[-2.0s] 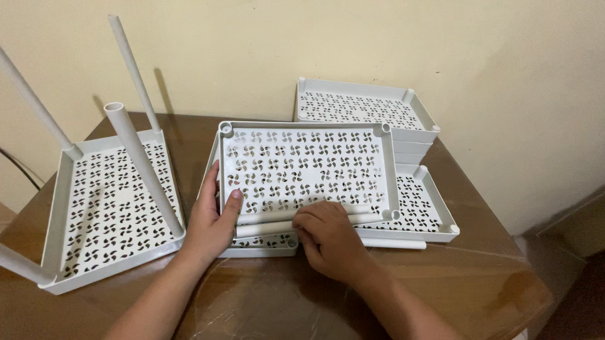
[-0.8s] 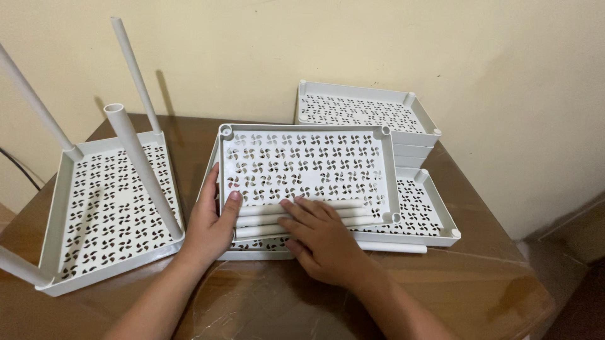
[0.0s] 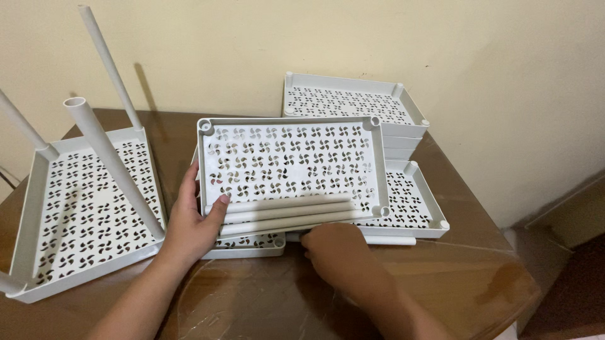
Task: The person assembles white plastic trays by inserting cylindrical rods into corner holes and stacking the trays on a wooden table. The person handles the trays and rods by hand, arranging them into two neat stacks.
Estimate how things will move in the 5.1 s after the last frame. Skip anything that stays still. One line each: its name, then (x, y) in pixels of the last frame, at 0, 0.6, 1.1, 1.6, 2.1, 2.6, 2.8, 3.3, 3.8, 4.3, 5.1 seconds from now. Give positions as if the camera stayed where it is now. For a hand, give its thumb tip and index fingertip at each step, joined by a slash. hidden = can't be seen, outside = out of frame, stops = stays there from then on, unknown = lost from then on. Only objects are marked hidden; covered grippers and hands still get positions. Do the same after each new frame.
white perforated plastic tray: (291, 172) (292, 173) (293, 173) (297, 170) (297, 173) (296, 171) (297, 172) (289, 171) (289, 170) (292, 160) (253, 178)
white plastic rod: (371, 240) (361, 245) (373, 258) (335, 208) (315, 196) (296, 194) (286, 194) (277, 191) (378, 322) stops
left hand: (227, 197)/(199, 161) (227, 197)/(199, 160) (227, 197)/(199, 160) (227, 199)/(201, 159) (227, 198)/(199, 158) (229, 199)/(197, 159) (228, 199)/(200, 160) (214, 193)/(195, 161) (203, 184)/(195, 164) (192, 180)/(191, 150) (195, 179)/(196, 164)
right hand: (309, 253)/(311, 252) (311, 255)/(308, 254) (311, 258)/(296, 248) (288, 220)/(265, 210) (282, 212)/(260, 199) (292, 210)/(280, 199) (320, 200)/(325, 187) (321, 199)/(321, 182) (372, 174)/(371, 159) (381, 174)/(365, 176) (366, 174)/(346, 171)

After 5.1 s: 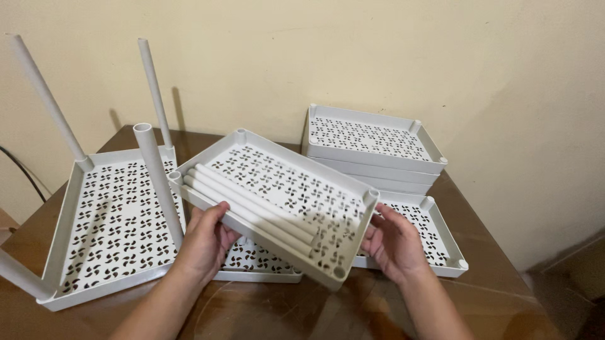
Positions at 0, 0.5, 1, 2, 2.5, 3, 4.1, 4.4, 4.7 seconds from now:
white perforated plastic tray: (276, 203) (329, 217) (385, 268) (404, 325) (403, 331) (399, 325) (403, 326) (417, 326) (417, 326)
left hand: (224, 202)/(223, 188) (232, 212)/(249, 214) (281, 273)/(286, 247) (310, 323)/(314, 255) (316, 311)/(320, 260) (311, 303)/(308, 265) (308, 293)/(309, 264) (294, 271)/(300, 250) (232, 286)/(234, 263)
right hand: (384, 205)/(363, 201) (418, 217)/(402, 198) (460, 226)/(442, 211) (463, 273)/(449, 253) (464, 281)/(455, 261) (462, 276)/(465, 250) (469, 265)/(462, 244) (426, 273)/(423, 239) (292, 287)/(289, 239)

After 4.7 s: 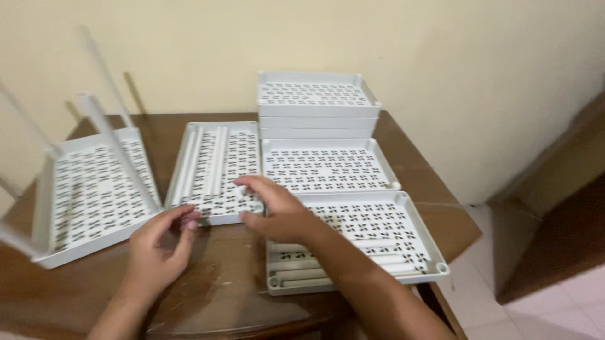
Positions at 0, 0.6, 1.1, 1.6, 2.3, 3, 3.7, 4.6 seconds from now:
white perforated plastic tray: (99, 194) (99, 194) (87, 190) (79, 192) (67, 193) (72, 202) (63, 199) (71, 202)
white plastic rod: (121, 154) (121, 154) (80, 158) (74, 148) (51, 154) (73, 145) (82, 148) (79, 155)
left hand: (192, 224)/(190, 206) (138, 233)/(121, 215) (142, 239)/(125, 227) (143, 230)/(129, 218) (54, 177)/(83, 153) (110, 143)/(125, 177) (124, 157)/(120, 183) (117, 189)/(129, 190)
right hand: (240, 215)/(235, 180) (136, 188)/(149, 162) (93, 191)/(99, 198) (85, 179)/(112, 196) (105, 228)/(106, 215) (102, 216)/(106, 204) (96, 223)/(98, 202) (101, 220)/(110, 200)

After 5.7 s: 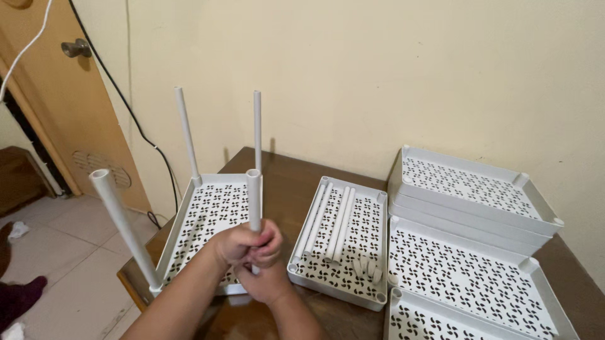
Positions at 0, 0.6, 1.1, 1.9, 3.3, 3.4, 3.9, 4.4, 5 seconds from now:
white perforated plastic tray: (213, 227) (209, 238) (212, 231) (208, 232) (215, 232) (217, 230) (220, 235) (240, 224) (225, 232)
white plastic rod: (255, 217) (250, 206) (258, 215) (236, 184) (253, 226) stops
left hand: (261, 234)/(251, 243) (263, 201)/(268, 235) (249, 230)/(269, 233) (253, 210)/(249, 212) (237, 245)/(233, 255) (237, 245)/(235, 253) (210, 274)/(213, 268) (218, 284)/(215, 270) (206, 278)/(194, 253)
right hand: (237, 267)/(239, 245) (250, 243)/(248, 231) (243, 252)/(251, 230) (238, 258)/(243, 251) (249, 263)/(251, 264) (246, 262)/(252, 264) (247, 266)/(249, 266) (266, 254)/(267, 253) (254, 265)/(255, 264)

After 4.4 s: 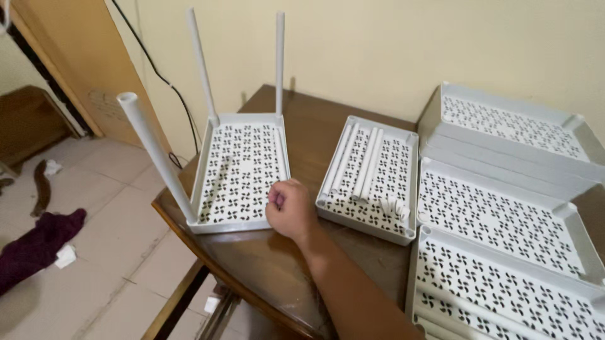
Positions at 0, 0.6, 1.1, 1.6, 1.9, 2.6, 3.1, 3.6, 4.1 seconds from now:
white perforated plastic tray: (244, 170) (228, 178) (219, 177) (225, 177) (227, 176) (230, 175) stops
white plastic rod: (161, 161) (161, 161) (130, 174) (159, 170) (156, 168) (147, 173) (152, 167) (153, 172) (150, 173)
left hand: (224, 229)/(220, 216) (212, 224)/(197, 198) (156, 203)/(121, 182) (190, 191)/(188, 210) (184, 183)/(192, 210) (179, 200)/(188, 198) (184, 187)/(183, 208) (186, 184)/(190, 210) (177, 199)/(184, 207)
right hand: (273, 200)/(273, 199) (260, 211)/(262, 210) (246, 212)/(244, 205) (199, 239)/(205, 210) (204, 240)/(210, 222) (203, 239)/(211, 222) (206, 241)/(212, 224) (212, 242)/(218, 228) (206, 239)/(211, 220)

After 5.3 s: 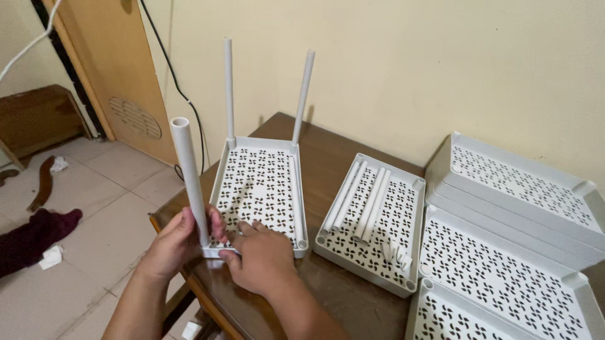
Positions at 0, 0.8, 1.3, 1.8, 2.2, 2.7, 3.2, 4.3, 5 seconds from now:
white perforated plastic tray: (259, 194) (261, 195) (264, 196) (261, 196) (258, 198) (258, 204) (261, 199) (266, 199) (251, 204)
white plastic rod: (193, 182) (157, 145) (257, 184) (291, 194) (293, 191) stops
white plastic rod: (303, 96) (303, 96) (303, 96) (303, 96) (303, 96) (303, 96) (312, 105) (319, 104) (315, 107)
left hand: (184, 210)/(212, 220) (187, 190)/(189, 198) (249, 210)/(248, 199) (269, 221)/(275, 217) (268, 219)/(267, 228) (301, 144)/(289, 130) (326, 128)/(316, 137) (322, 126)/(325, 135) (308, 139)/(308, 143)
right hand: (223, 255)/(230, 237) (228, 254)/(231, 236) (266, 230)/(265, 225) (277, 224)/(281, 215) (278, 220)/(282, 219) (276, 223)/(280, 205) (272, 230)/(271, 218) (281, 223)/(280, 212) (274, 231)/(280, 219)

